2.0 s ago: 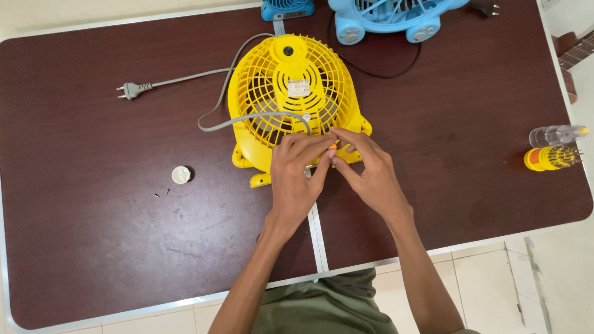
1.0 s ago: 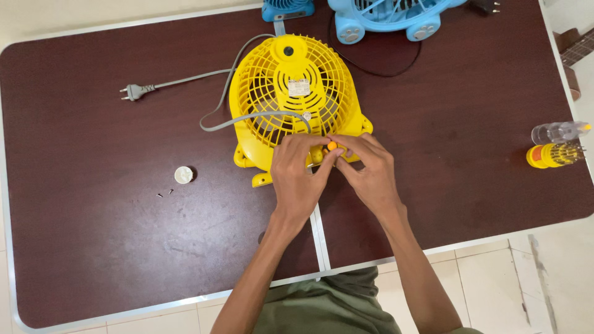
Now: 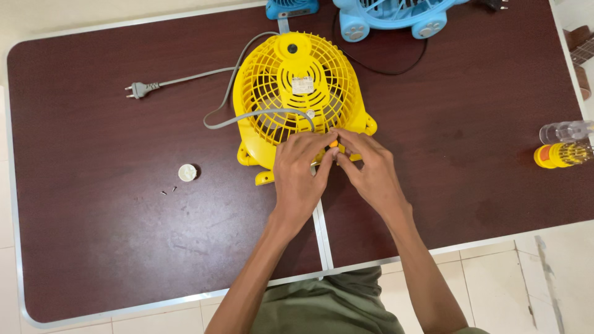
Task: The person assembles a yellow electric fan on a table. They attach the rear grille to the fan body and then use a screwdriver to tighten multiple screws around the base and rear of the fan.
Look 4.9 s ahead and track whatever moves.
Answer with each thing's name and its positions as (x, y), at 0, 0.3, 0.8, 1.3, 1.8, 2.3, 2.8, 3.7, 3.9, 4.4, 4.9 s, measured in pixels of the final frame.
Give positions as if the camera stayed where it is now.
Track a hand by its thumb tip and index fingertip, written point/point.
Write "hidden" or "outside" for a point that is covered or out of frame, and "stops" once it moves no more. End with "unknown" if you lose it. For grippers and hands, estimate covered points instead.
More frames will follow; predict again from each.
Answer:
orange and black screwdriver: (333, 145) (332, 144) (335, 146) (332, 147) (332, 146) (335, 147) (333, 145) (336, 144) (336, 143) (335, 143) (317, 138)
left hand: (334, 151)/(334, 133) (340, 148)/(328, 140) (334, 152)/(336, 138) (346, 151)/(328, 138) (341, 152)/(329, 139) (346, 153)/(326, 143) (341, 152)/(330, 138) (343, 151)/(330, 140) (341, 150)/(331, 137) (337, 151)/(330, 134) (294, 159)/(279, 136)
right hand: (336, 155)/(339, 130) (338, 155)/(336, 134) (338, 157)/(341, 137) (338, 157)/(337, 138) (337, 157)/(338, 136) (341, 159)/(336, 139) (339, 157)/(338, 136) (339, 157)/(339, 138) (341, 157)/(340, 137) (340, 157)/(339, 138) (310, 144)/(315, 130)

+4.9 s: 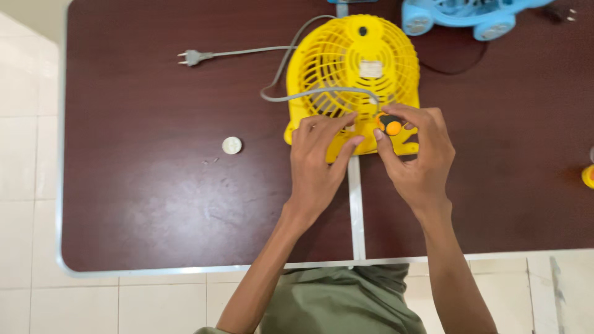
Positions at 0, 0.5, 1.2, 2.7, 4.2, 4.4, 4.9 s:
yellow electric fan: (354, 86) (354, 86) (354, 86) (354, 86) (375, 145) (384, 149) (394, 146)
orange and black screwdriver: (390, 124) (237, 159) (249, 143) (316, 117) (398, 104) (408, 105) (354, 109)
small screw: (205, 162) hidden hidden (252, 127) hidden hidden hidden
left hand: (359, 142)/(351, 117) (218, 167)/(208, 155) (206, 170)/(206, 167) (251, 132)/(248, 120) (321, 144)/(321, 138) (326, 150)/(326, 144) (324, 131)/(325, 124)
right hand: (379, 130)/(392, 115) (239, 168)/(230, 150) (251, 155)/(256, 140) (319, 132)/(311, 102) (391, 108)/(400, 95) (400, 113)/(405, 99) (356, 119)/(358, 103)

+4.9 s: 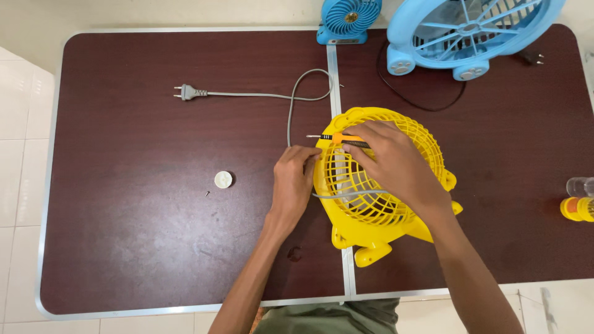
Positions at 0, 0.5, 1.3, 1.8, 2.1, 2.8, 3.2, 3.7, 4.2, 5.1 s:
orange and black screwdriver: (343, 140) (340, 137) (341, 142) (335, 149) (333, 145) (329, 140) (330, 143) stops
left hand: (315, 158)/(317, 151) (315, 162)/(319, 155) (304, 154)/(305, 138) (322, 165)/(321, 147) (323, 162)/(321, 147) (325, 152)/(323, 138) (329, 154)/(321, 137) (331, 159)/(325, 135) (328, 156)/(323, 141) (326, 156)/(317, 122)
right hand: (345, 150)/(347, 134) (343, 146)/(344, 131) (338, 151)/(346, 135) (333, 159)/(334, 144) (330, 158)/(332, 142) (321, 151)/(326, 130) (319, 152)/(331, 139) (326, 149)/(329, 138) (329, 156)/(325, 142) (327, 151)/(332, 138)

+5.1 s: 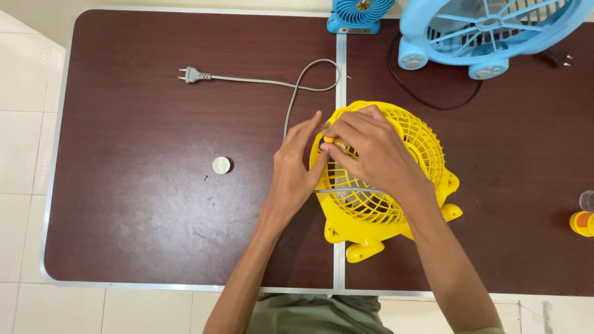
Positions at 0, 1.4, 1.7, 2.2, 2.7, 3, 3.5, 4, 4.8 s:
left hand: (325, 152)/(318, 116) (326, 152)/(323, 130) (328, 152)/(321, 135) (328, 153)/(322, 131) (327, 150)/(322, 133) (330, 156)/(321, 136) (328, 152)/(320, 133) (329, 154)/(322, 136) (330, 158)/(321, 138)

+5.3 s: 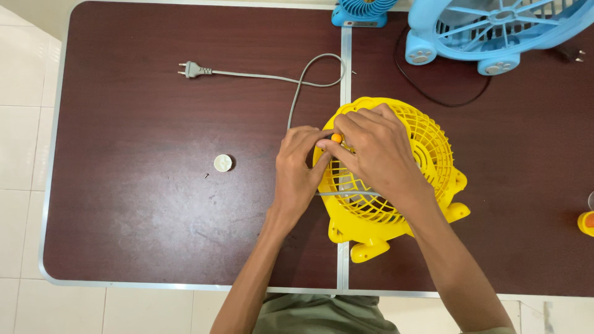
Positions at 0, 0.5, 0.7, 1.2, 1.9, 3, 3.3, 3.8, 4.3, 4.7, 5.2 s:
orange and black screwdriver: (335, 139) (333, 140) (334, 139) (335, 140) (337, 141) (336, 139) (334, 143) (335, 142) (329, 138) (244, 159) (235, 150)
left hand: (331, 153)/(328, 132) (332, 152)/(324, 136) (329, 151)/(324, 136) (327, 154)/(326, 137) (329, 154)/(328, 138) (327, 153)/(326, 139) (327, 154)/(327, 140) (325, 154)/(326, 139) (294, 147)/(292, 136) (208, 168)/(203, 158) (213, 163)/(212, 160)
right hand: (320, 145)/(344, 137) (334, 150)/(328, 129) (331, 150)/(333, 132) (326, 149)/(340, 134) (335, 155)/(334, 133) (324, 150)/(335, 133) (329, 156)/(335, 138) (327, 156)/(339, 142) (322, 151)/(327, 131) (253, 169)/(253, 153) (243, 158)/(245, 146)

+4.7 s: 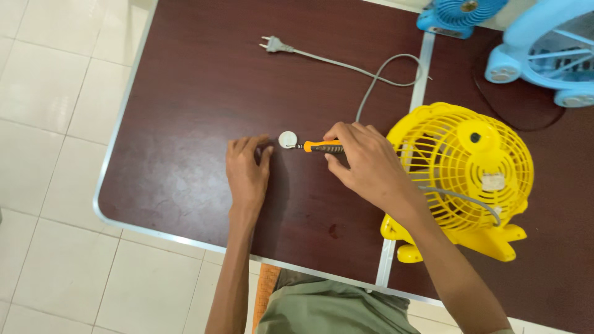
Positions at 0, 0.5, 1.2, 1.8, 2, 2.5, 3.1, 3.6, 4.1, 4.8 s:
yellow electric fan: (458, 179) (458, 179) (436, 181) (434, 192) (412, 191) (374, 194) stops
orange and black screwdriver: (320, 147) (304, 136) (468, 116) (503, 133) (485, 140) (494, 148) (499, 148) (468, 140) (445, 145) (488, 150)
small screw: hidden hidden hidden hidden hidden (485, 141) (481, 135) (452, 142) hidden hidden
left hand: (270, 148)/(267, 138) (272, 144)/(271, 141) (393, 135)/(397, 122) (461, 149)/(473, 136) (456, 146)/(466, 135) (465, 143)/(471, 128) (467, 136)/(468, 114) (451, 144)/(450, 131) (444, 146)/(437, 142) (445, 149)/(446, 138)
right hand: (327, 158)/(332, 142) (311, 145)/(315, 133) (473, 134)/(484, 114) (503, 148)/(511, 134) (484, 156)/(491, 143) (484, 160)/(491, 145) (467, 142)/(464, 132) (448, 147)/(449, 142) (437, 153)/(442, 148) (479, 152)/(483, 140)

